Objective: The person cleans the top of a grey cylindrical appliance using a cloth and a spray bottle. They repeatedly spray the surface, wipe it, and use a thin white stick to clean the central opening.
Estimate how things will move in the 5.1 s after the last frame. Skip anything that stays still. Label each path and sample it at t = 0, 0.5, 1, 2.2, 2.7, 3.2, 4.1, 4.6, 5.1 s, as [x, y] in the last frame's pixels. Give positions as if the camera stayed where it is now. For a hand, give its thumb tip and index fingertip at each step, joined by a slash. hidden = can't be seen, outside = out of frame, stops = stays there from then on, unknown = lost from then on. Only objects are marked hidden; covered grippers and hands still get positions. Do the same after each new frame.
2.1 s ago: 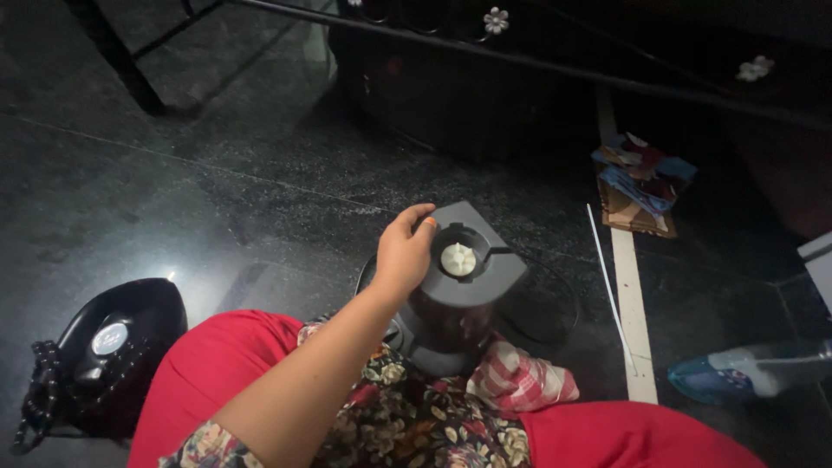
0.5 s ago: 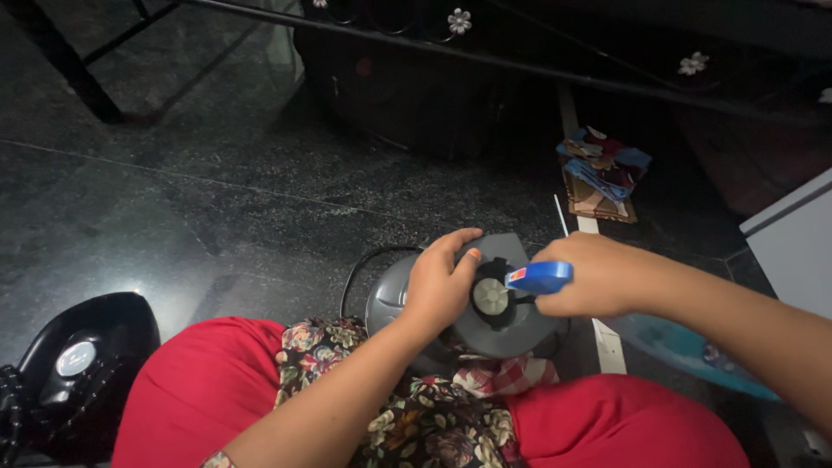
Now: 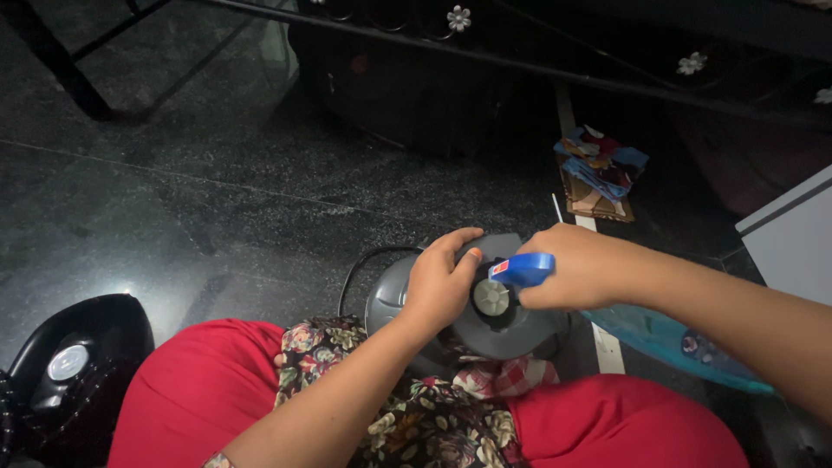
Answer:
grey mixer base: [474, 309] [475, 310] [474, 310] [473, 307] [461, 298] [464, 307] [455, 316] stops
spray bottle with blue nozzle: [640, 329] [640, 331] [641, 329] [762, 407] stops
red and white checked cloth: [507, 378] [507, 378] [507, 378] [507, 378] [507, 375] [592, 338] [539, 358] stops
left hand: [477, 250]/[478, 231] [476, 251]/[476, 230] [474, 250]/[476, 230] [462, 240]/[466, 224] [450, 233]/[452, 216] [452, 242]/[457, 223] [466, 245]/[467, 224] [465, 243]/[466, 224] [460, 242]/[462, 223]
right hand: [523, 301]/[537, 297] [522, 303]/[534, 302] [529, 307]/[538, 300] [749, 403]/[757, 397] [479, 384]/[468, 372] [703, 294]/[696, 296] [481, 302]/[475, 293] [476, 288]/[481, 274] [484, 286]/[473, 273]

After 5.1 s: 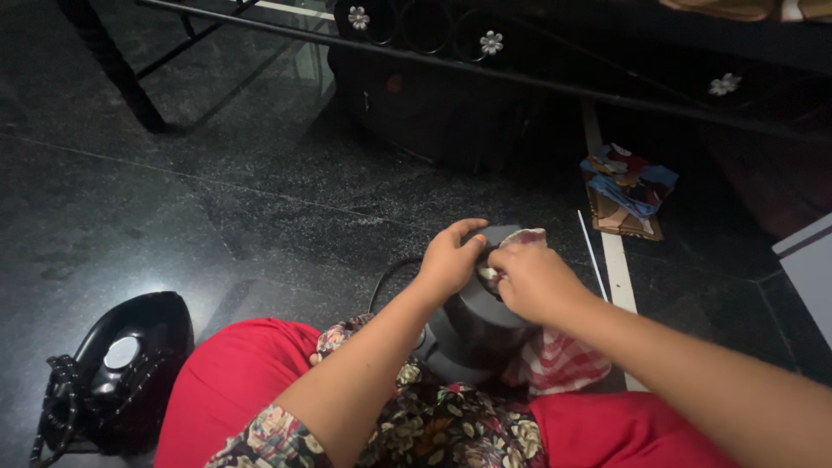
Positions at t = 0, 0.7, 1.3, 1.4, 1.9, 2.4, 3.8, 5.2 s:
red and white checked cloth: [556, 351] [541, 357] [547, 335] [553, 330] [525, 354] [546, 344] [530, 363] [525, 365]
left hand: [481, 240]/[482, 223] [477, 248]/[483, 227] [479, 252]/[484, 231] [478, 250]/[483, 230] [480, 249]/[483, 227] [480, 249]/[485, 229] [498, 257]/[502, 237] [493, 251]/[495, 231]
right hand: [504, 281]/[493, 269] [513, 292]/[495, 280] [527, 259]/[530, 247] [532, 264]/[530, 247] [500, 292]/[492, 279] [515, 282]/[510, 266] [507, 309]/[508, 289] [503, 301]/[499, 291]

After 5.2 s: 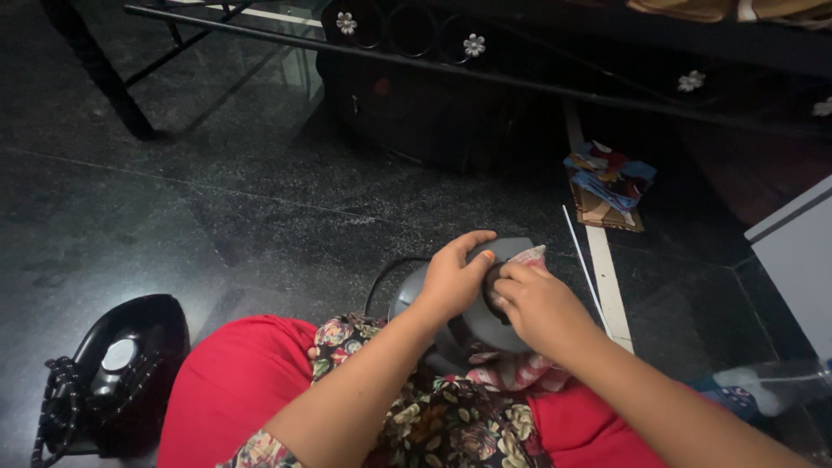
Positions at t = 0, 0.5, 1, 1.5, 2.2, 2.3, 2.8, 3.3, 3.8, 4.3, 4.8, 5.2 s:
red and white checked cloth: [526, 364] [535, 358] [532, 359] [531, 367] [539, 354] [546, 353] [544, 354] [544, 355] [542, 353] [552, 348] [556, 332] [543, 360]
left hand: [490, 254]/[490, 233] [484, 250]/[485, 230] [481, 248]/[480, 228] [481, 250]/[481, 230] [487, 255]/[488, 235] [489, 257]/[491, 236] [490, 255]/[490, 234] [487, 252]/[488, 232] [483, 247]/[482, 228] [481, 248]/[483, 228] [464, 255]/[470, 235] [476, 269]/[483, 248]
right hand: [502, 303]/[497, 292] [517, 296]/[492, 291] [503, 303]/[492, 297] [494, 293]/[491, 286] [516, 292]/[498, 274] [522, 293]/[503, 272] [515, 302]/[504, 276] [517, 297]/[505, 270] [518, 283]/[502, 269] [530, 282]/[519, 263] [549, 275]/[538, 257] [505, 301]/[494, 297]

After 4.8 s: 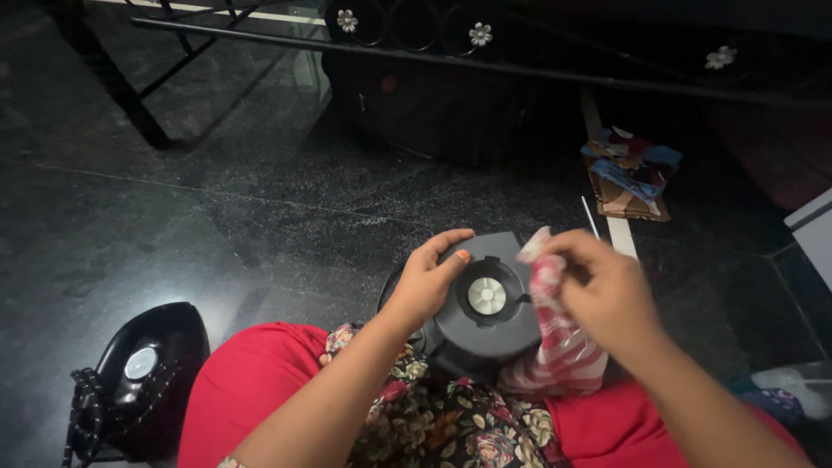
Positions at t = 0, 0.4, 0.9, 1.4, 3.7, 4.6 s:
grey mixer base: [477, 312] [480, 322] [490, 316] [487, 313] [494, 323] [496, 323]
red and white checked cloth: [559, 335] [544, 363] [598, 358] [563, 357] stops
thin white stick: [590, 218] [590, 218] [590, 218] [600, 265] hidden [636, 310]
left hand: [466, 255]/[473, 235] [478, 270]/[486, 247] [475, 267]/[484, 247] [470, 268]/[480, 251] [489, 270]/[497, 251] [490, 273]/[499, 253]
right hand: [554, 274]/[542, 256] [508, 303]/[497, 298] [646, 321]/[632, 307] [619, 325]/[625, 313] unknown

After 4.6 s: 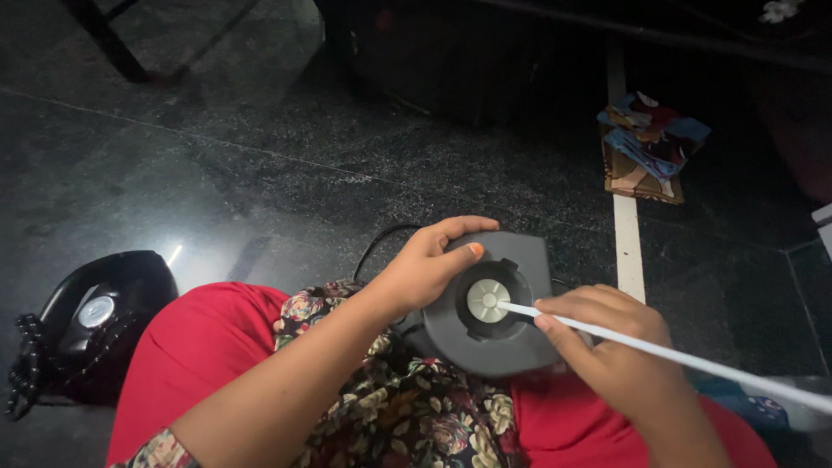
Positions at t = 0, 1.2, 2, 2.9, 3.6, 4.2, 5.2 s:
thin white stick: [663, 352] [618, 377] [646, 372] [635, 365] [638, 361] [587, 372] [608, 371]
right hand: [543, 317]/[542, 307] [529, 331]/[526, 312] [524, 323]/[526, 318] [527, 321]/[525, 313] [511, 309]/[508, 303] [506, 307]/[504, 300] [512, 328]/[514, 321]

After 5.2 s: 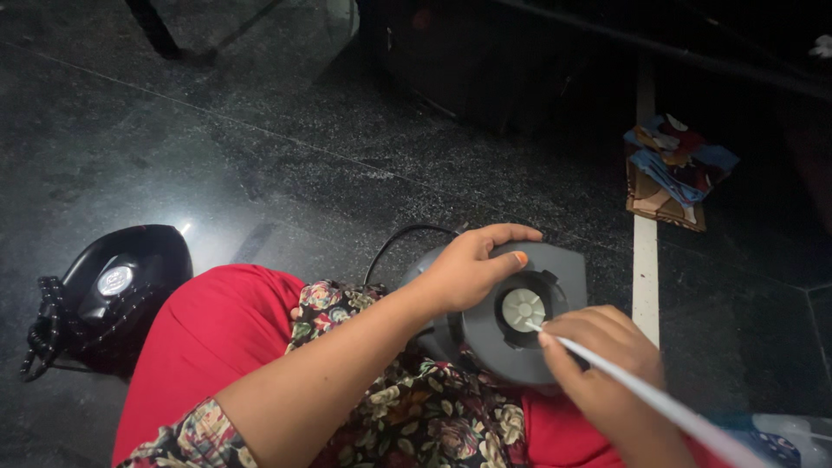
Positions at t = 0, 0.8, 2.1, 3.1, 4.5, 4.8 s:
thin white stick: [643, 391] [609, 392] [597, 408] [683, 382] [602, 396] [596, 394]
right hand: [547, 337]/[549, 331] [542, 341]/[545, 336] [540, 353]/[535, 344] [542, 325]/[549, 326] [536, 331]/[546, 333] [537, 330]/[543, 334]

